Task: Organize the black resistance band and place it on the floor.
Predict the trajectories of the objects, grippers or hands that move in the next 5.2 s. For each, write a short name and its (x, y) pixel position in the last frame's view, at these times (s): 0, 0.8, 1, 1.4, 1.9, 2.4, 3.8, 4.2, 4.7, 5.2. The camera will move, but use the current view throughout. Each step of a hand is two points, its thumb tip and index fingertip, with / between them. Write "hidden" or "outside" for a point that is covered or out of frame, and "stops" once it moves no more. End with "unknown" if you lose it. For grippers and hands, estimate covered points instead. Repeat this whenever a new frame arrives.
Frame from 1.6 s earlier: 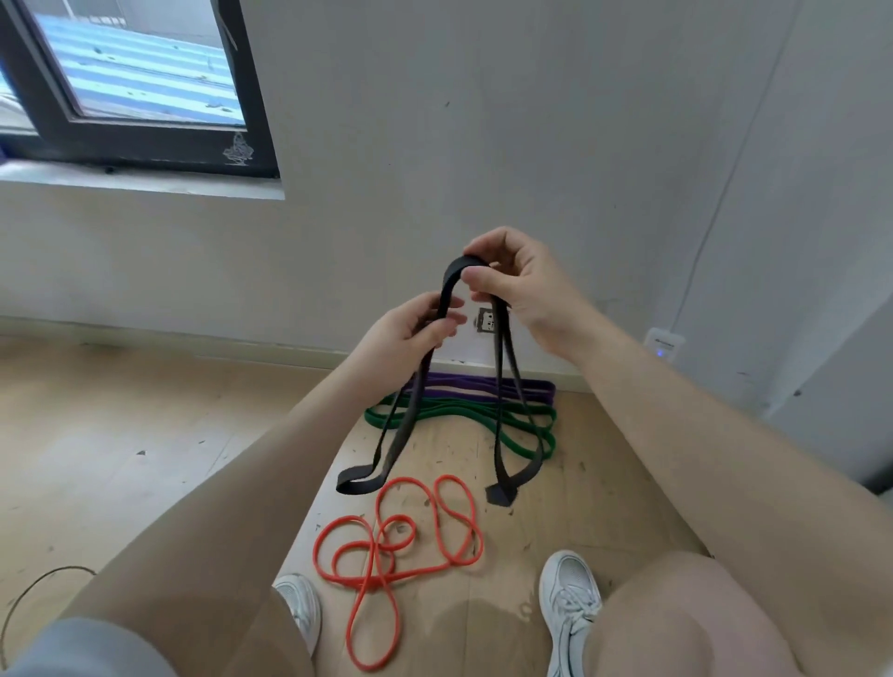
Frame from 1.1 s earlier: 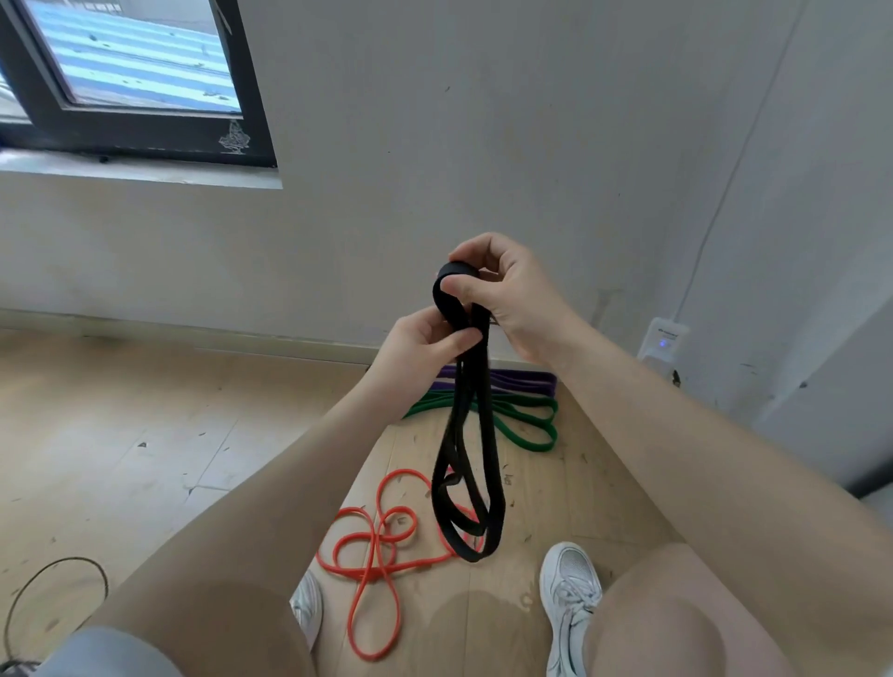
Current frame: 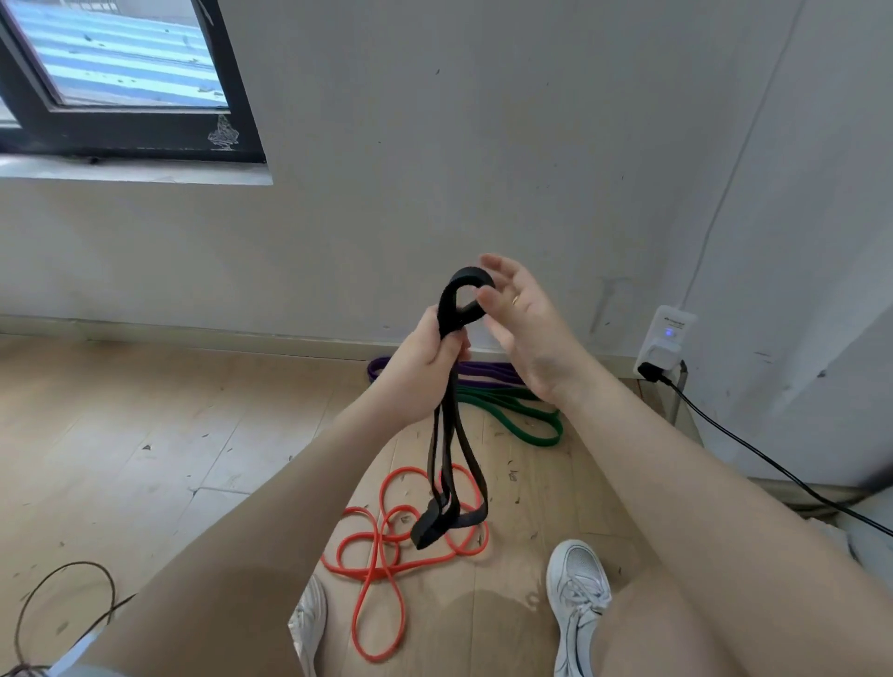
black resistance band: (448, 402) (455, 380) (437, 360) (439, 396) (458, 388) (456, 441) (465, 437) (465, 440) (476, 443) (439, 435)
left hand: (457, 324)/(469, 329) (430, 294)/(449, 287) (416, 324)/(413, 330) (429, 356)/(426, 354) (407, 353)/(412, 350) (408, 434)/(405, 438) (397, 435)/(392, 444) (394, 437)/(398, 456) (390, 477)/(394, 455) (386, 427)/(390, 421)
right hand: (467, 285)/(470, 265) (443, 354)/(432, 347) (443, 361)/(447, 324) (434, 402)/(438, 350) (473, 400)/(468, 386) (470, 439)/(458, 430) (430, 449)/(431, 442) (439, 445)/(431, 446) (449, 448)/(442, 437) (455, 453)/(452, 436)

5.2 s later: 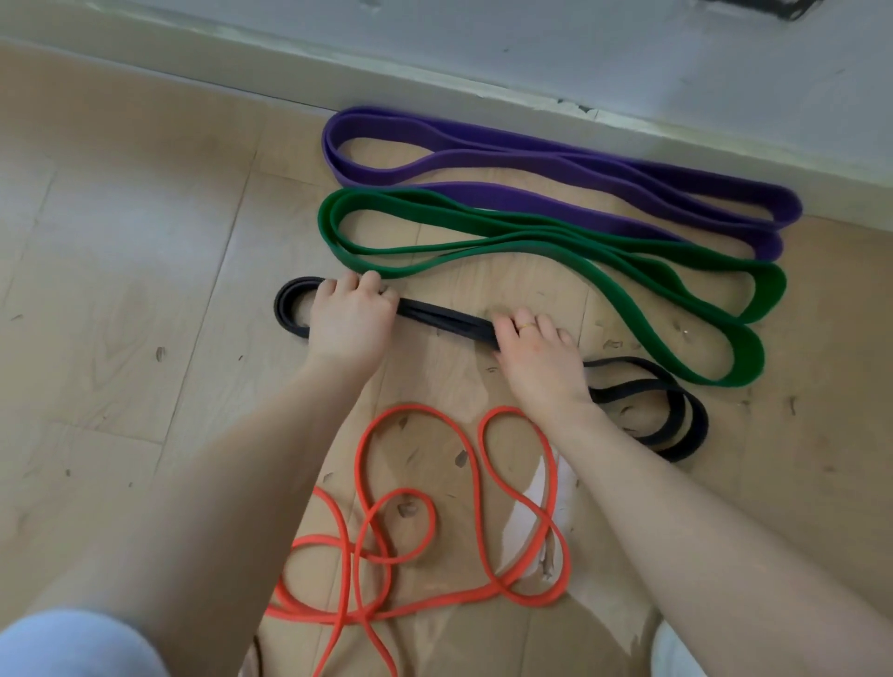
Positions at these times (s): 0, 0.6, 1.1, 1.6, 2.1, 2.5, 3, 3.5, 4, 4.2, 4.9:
black resistance band: (484, 331) (476, 331) (469, 330) (467, 329) (459, 345) (493, 344) (518, 356) (539, 373) (534, 366) (498, 361) (498, 355)
left hand: (369, 306)/(378, 286) (543, 390)/(558, 367) (548, 387)/(558, 366) (535, 376)/(544, 367) (547, 385)/(542, 380) (577, 389)/(572, 380) (507, 420)/(533, 411) (523, 447)/(537, 373) (457, 406)/(455, 345) (439, 396)/(455, 318) (338, 343)/(338, 323)
right hand: (510, 366)/(508, 329) (659, 393)/(661, 349) (686, 393)/(685, 381) (675, 402)/(681, 394) (700, 409)/(696, 392) (744, 419)/(737, 407) (750, 501)/(738, 485) (619, 506)/(641, 426) (635, 403)/(625, 369) (527, 376)/(515, 322) (517, 364)/(505, 337)

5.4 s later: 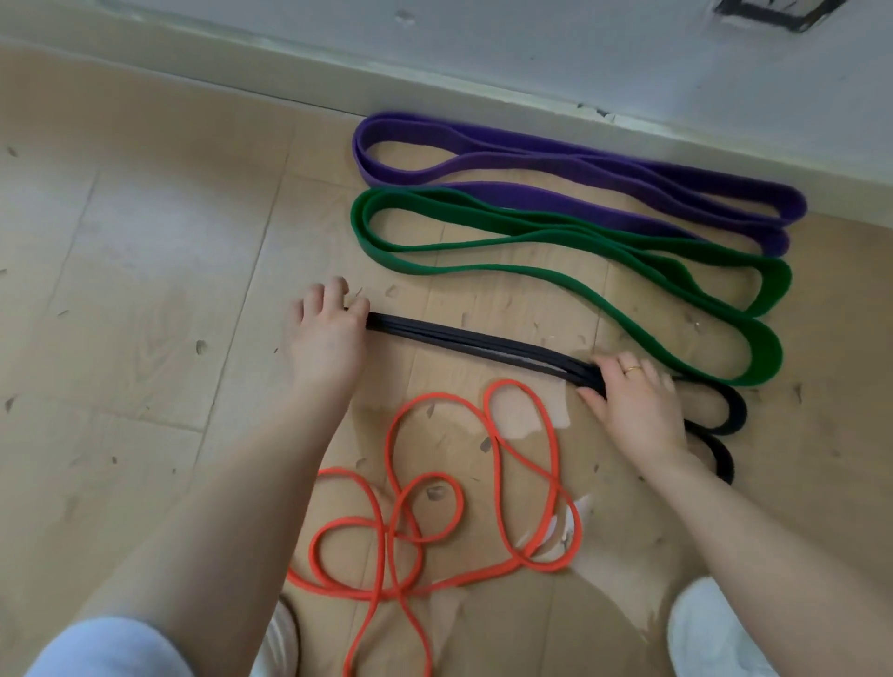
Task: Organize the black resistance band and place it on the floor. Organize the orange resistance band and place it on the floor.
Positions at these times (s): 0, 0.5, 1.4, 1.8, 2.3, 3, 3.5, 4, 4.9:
black resistance band: (530, 357) (541, 365) (557, 357) (576, 372) stops
orange resistance band: (421, 539) (421, 539) (421, 539) (421, 539) (442, 537) hidden hidden hidden hidden
left hand: (338, 331)/(349, 309) (484, 375)/(503, 352) (483, 391)/(501, 348) (500, 457)/(510, 445) (511, 446)/(498, 449) unknown
right hand: (583, 389)/(597, 358) (641, 424)/(653, 385) (684, 433)/(717, 389) (623, 447)/(628, 416) (576, 480)/(580, 458) unknown

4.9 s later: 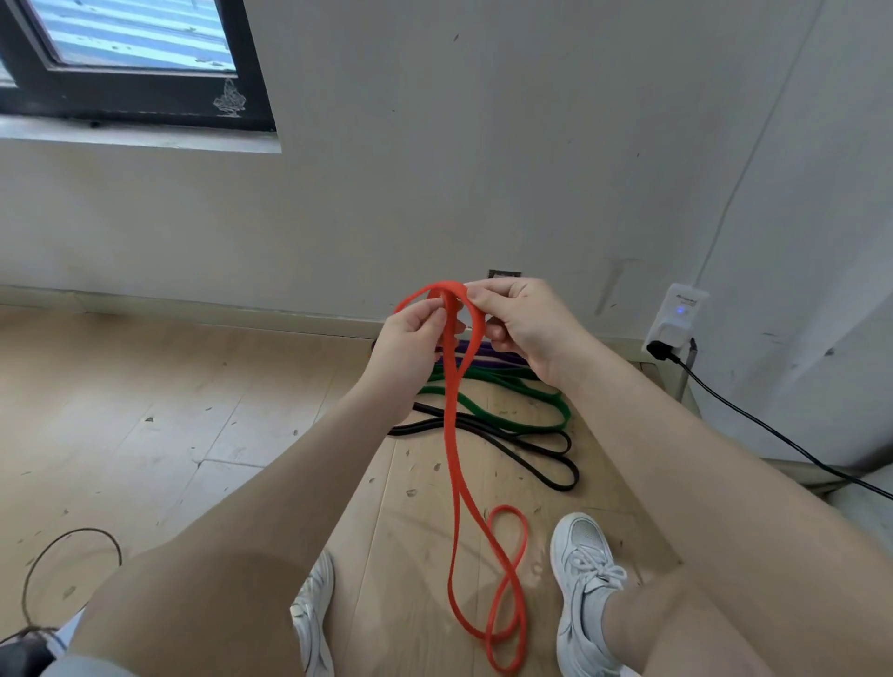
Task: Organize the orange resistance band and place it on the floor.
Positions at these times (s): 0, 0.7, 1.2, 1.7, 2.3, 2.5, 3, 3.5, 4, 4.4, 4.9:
orange resistance band: (455, 468) (469, 454) (471, 447) (507, 298) (426, 241) (414, 239) (375, 286) (404, 306) (407, 294) (455, 334) (446, 340)
left hand: (443, 301)/(461, 302) (454, 319)/(479, 327) (427, 276)/(437, 271) (362, 155)/(393, 174) (476, 133)/(486, 101) (494, 92)/(505, 52) (420, 98)/(411, 55) (428, 258)/(434, 244) (466, 208)/(467, 196) (440, 234)/(449, 227) (459, 263)/(470, 249)
right hand: (469, 289)/(450, 297) (460, 308)/(461, 310) (453, 378)/(444, 368) (479, 223)/(468, 211) (558, 96)/(570, 98) (547, 107)/(563, 105) (403, 105)/(406, 72) (491, 135)/(482, 124) (482, 187)/(470, 184) (480, 203)/(460, 200) (497, 210)/(477, 199)

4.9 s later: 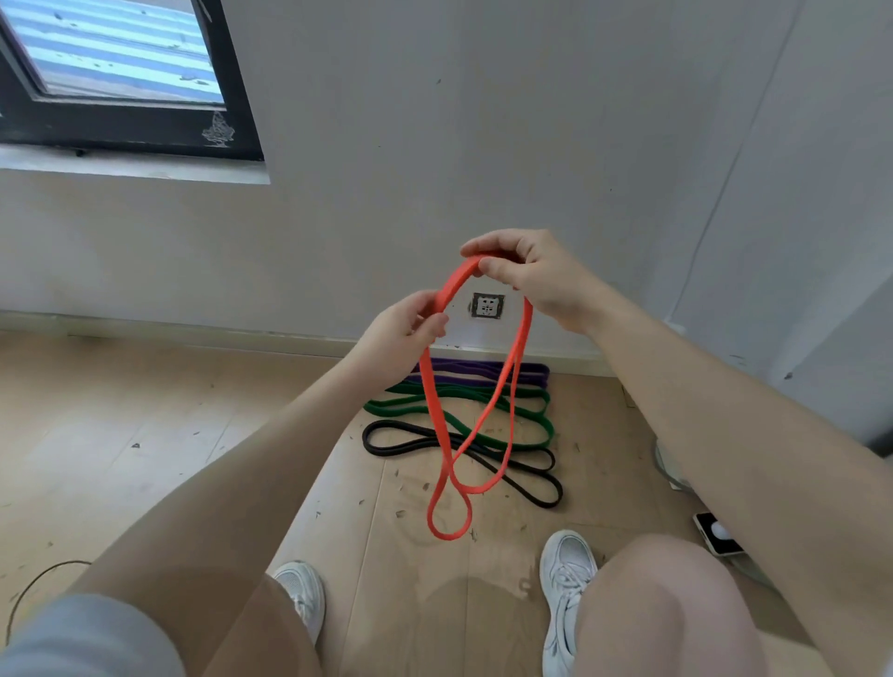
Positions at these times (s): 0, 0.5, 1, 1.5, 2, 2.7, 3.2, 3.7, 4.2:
orange resistance band: (431, 391) (425, 383) (442, 402) (444, 392) (426, 412) (435, 355) (434, 399) (458, 502) (459, 516)
left hand: (443, 311)/(454, 295) (457, 266)/(469, 254) (455, 277)/(467, 265) (465, 307)/(475, 292) (448, 331)/(467, 327) (433, 287)/(437, 285) (371, 337)/(374, 338) (366, 468)/(364, 477) (365, 480)/(362, 485)
right hand: (477, 264)/(459, 253) (477, 281)/(466, 263) (460, 276)/(452, 264) (465, 274)/(457, 270) (453, 300)/(442, 293) (411, 371)/(437, 331) (471, 432)/(465, 421) (511, 497)/(505, 488) (536, 500)/(515, 485)

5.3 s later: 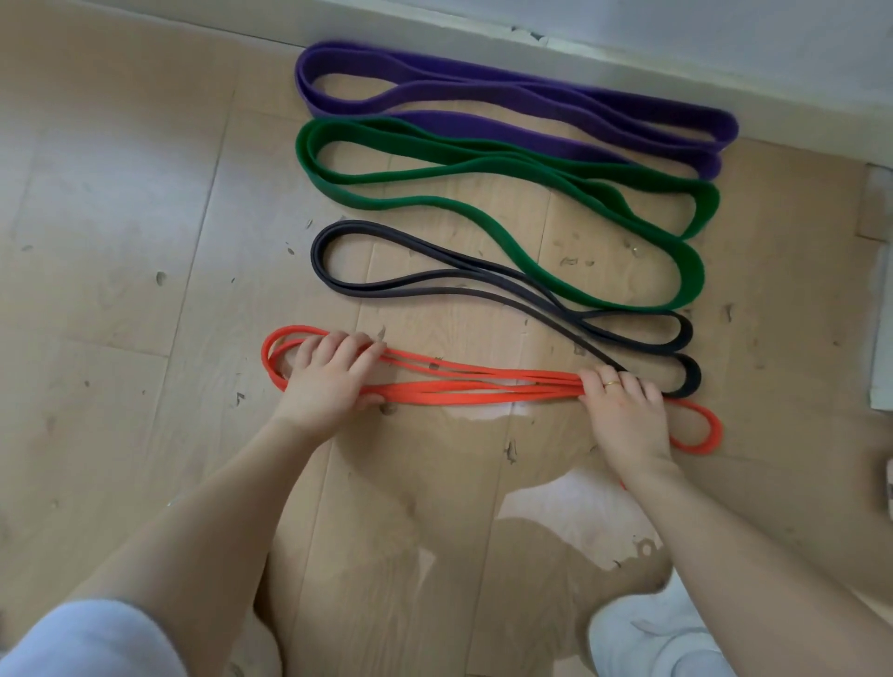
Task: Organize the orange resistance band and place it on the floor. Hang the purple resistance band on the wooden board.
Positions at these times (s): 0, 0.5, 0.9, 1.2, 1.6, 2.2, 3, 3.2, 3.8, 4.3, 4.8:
orange resistance band: (488, 384) (493, 361) (501, 365) (521, 367) stops
left hand: (382, 399)/(368, 356) (364, 357)/(372, 335) (360, 361)/(364, 323) (310, 277)/(301, 241) (307, 99)/(280, 100) (325, 0)/outside unknown
right hand: (600, 412)/(593, 384) (611, 400)/(599, 374) (577, 383)/(582, 348) (530, 307)/(530, 253) (395, 74)/(393, 42) outside unknown

